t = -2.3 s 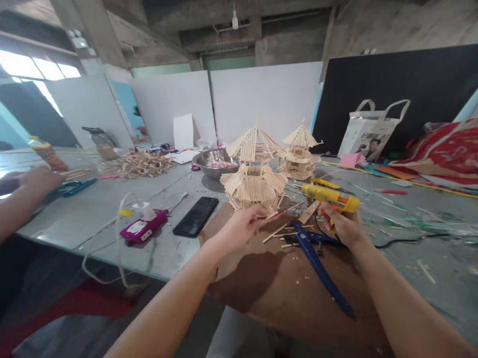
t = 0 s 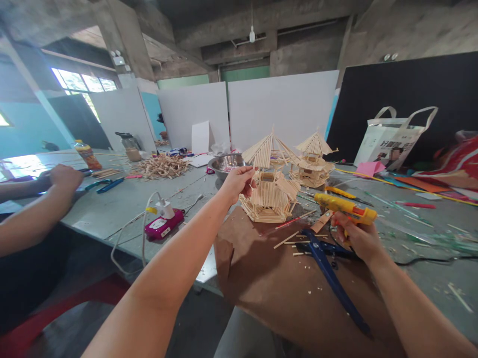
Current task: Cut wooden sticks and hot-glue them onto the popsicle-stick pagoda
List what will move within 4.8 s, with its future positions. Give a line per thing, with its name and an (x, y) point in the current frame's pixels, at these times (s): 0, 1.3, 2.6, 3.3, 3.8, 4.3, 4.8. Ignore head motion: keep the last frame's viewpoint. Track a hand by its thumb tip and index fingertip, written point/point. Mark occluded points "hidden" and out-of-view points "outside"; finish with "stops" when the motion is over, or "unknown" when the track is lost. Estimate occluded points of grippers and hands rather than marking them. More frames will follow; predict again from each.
yellow hot glue gun: (347, 209) (346, 209) (382, 200) (371, 219) stops
blue-handled cutters: (323, 261) (323, 261) (323, 261) (323, 261) (327, 257) (337, 228) (304, 224)
thin wooden stick: (252, 175) (253, 175) (264, 180) (293, 209) (292, 206) stops
left hand: (256, 169)/(260, 169) (256, 168)/(261, 171) (266, 181)/(271, 185) (296, 213)/(297, 221) (291, 214)/(289, 226) (292, 213)/(293, 221) (290, 211)/(292, 218)
right hand: (336, 213)/(337, 222) (335, 213)/(338, 221) (371, 198)/(370, 207) (363, 214)/(371, 226) (322, 269)/(324, 244) (332, 231)/(325, 223) (313, 239)/(308, 209)

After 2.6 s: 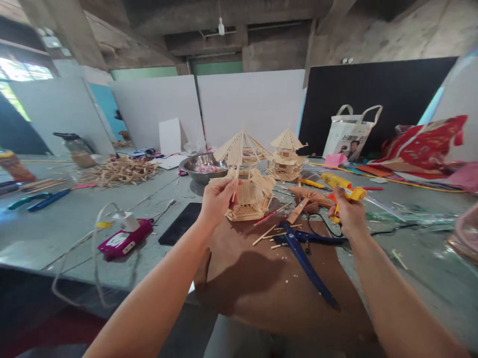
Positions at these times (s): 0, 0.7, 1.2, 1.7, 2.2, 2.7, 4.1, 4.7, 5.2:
yellow hot glue gun: (343, 190) (337, 208) (333, 209) stops
blue-handled cutters: (300, 251) (300, 251) (302, 249) (309, 220) (280, 220) (290, 214) (284, 220) stops
thin wooden stick: (237, 181) (268, 207) (268, 204) (267, 204) (265, 203) (271, 206) (274, 210) stops
left hand: (238, 182)/(244, 185) (271, 211)/(272, 218) (267, 212)/(266, 224) (267, 211)/(270, 219) (265, 209)/(268, 216) (270, 214)/(271, 221) (272, 217)/(266, 228) (270, 217)/(271, 227) (273, 217)/(270, 230)
right hand: (335, 189)/(335, 197) (331, 204)/(337, 213) (298, 260)/(300, 237) (305, 223)/(299, 216) (289, 233)/(283, 205) (296, 227)/(288, 207) (290, 231)/(288, 224) (290, 231)/(287, 221) (291, 231)/(284, 216)

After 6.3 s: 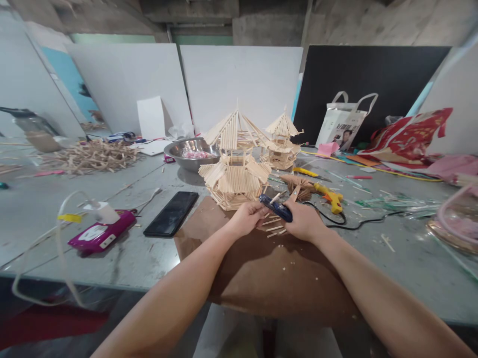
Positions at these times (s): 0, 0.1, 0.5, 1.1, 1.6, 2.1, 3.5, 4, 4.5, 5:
right hand: (285, 221)/(282, 212) (284, 220)/(282, 211) (284, 219)/(282, 211) (283, 220)/(277, 202) (285, 221)/(278, 202) (286, 221)/(277, 202) (285, 220)/(277, 204) (286, 221)/(276, 205) (283, 220)/(279, 211) (284, 220)/(277, 202)

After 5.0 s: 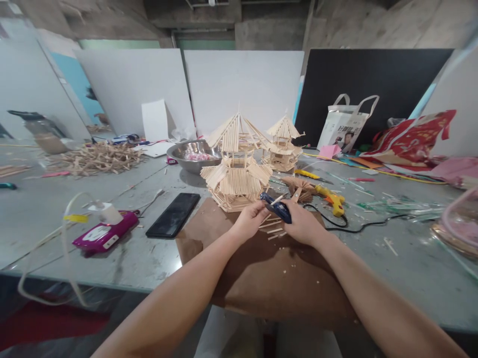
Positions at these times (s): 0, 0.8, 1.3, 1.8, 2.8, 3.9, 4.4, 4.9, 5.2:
blue-handled cutters: (281, 209) (282, 211) (285, 211) (278, 221) stops
thin wooden stick: (274, 201) (276, 204) (269, 202) (273, 211) (274, 216) (274, 217) (271, 208) (270, 217) (228, 173)
left hand: (274, 209)/(275, 213) (273, 210)/(271, 220) (266, 207)/(264, 217) (269, 215)/(270, 216) (270, 218)/(266, 223) (277, 221)/(273, 229) (264, 214)/(270, 204) (271, 219)/(270, 223) (232, 175)/(235, 183)
right hand: (285, 222)/(278, 204) (288, 223)/(276, 206) (285, 222)/(288, 208) (280, 212)/(275, 209) (277, 216)/(282, 222) (279, 206)/(281, 216) (278, 213)/(275, 215) (277, 218)/(274, 218) (279, 217)/(275, 216)

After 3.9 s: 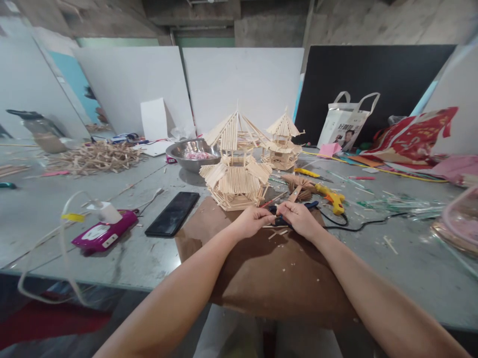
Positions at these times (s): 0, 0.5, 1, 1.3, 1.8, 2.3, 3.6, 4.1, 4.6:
yellow hot glue gun: (333, 198) (333, 198) (333, 198) (333, 198) (333, 198) (333, 198) hidden (331, 197) (343, 183)
thin wooden stick: (273, 216) (271, 207) (270, 216) (227, 171) (217, 157) (220, 156) (221, 152) (220, 152) (223, 174)
left hand: (276, 220)/(273, 228) (263, 213)/(269, 203) (271, 218)/(269, 221) (231, 174)/(234, 182) (218, 150)/(221, 157) (220, 149)/(223, 156) (222, 146)/(222, 151) (220, 147)/(221, 153) (226, 179)/(232, 185)
right hand: (278, 205)/(280, 215) (278, 211)/(274, 214) (276, 216)/(273, 216) (278, 216)/(275, 215) (277, 219)/(274, 221) (277, 219)/(274, 221) (319, 189)/(318, 190) (330, 202)/(336, 205) (339, 187)/(337, 194)

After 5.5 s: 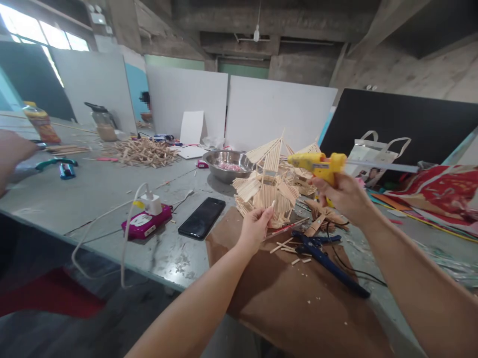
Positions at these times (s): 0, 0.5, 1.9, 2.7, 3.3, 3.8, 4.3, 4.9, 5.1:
yellow hot glue gun: (319, 166) (284, 157) (284, 157) (284, 156) (284, 155) (282, 155) (313, 185) (343, 214) (344, 215)
thin wooden stick: (263, 195) (260, 188) (259, 186) (259, 186) (260, 185) (259, 185) (259, 183) (264, 165) (264, 163)
left hand: (274, 208)/(273, 221) (270, 207)/(272, 213) (265, 206)/(269, 211) (265, 206)/(269, 210) (265, 206)/(269, 211) (265, 205)/(268, 210) (258, 196)/(261, 202) (262, 171)/(263, 177) (262, 169)/(263, 176)
right hand: (313, 181)/(311, 186) (289, 171)/(289, 167) (288, 169)/(290, 165) (288, 171)/(289, 168) stops

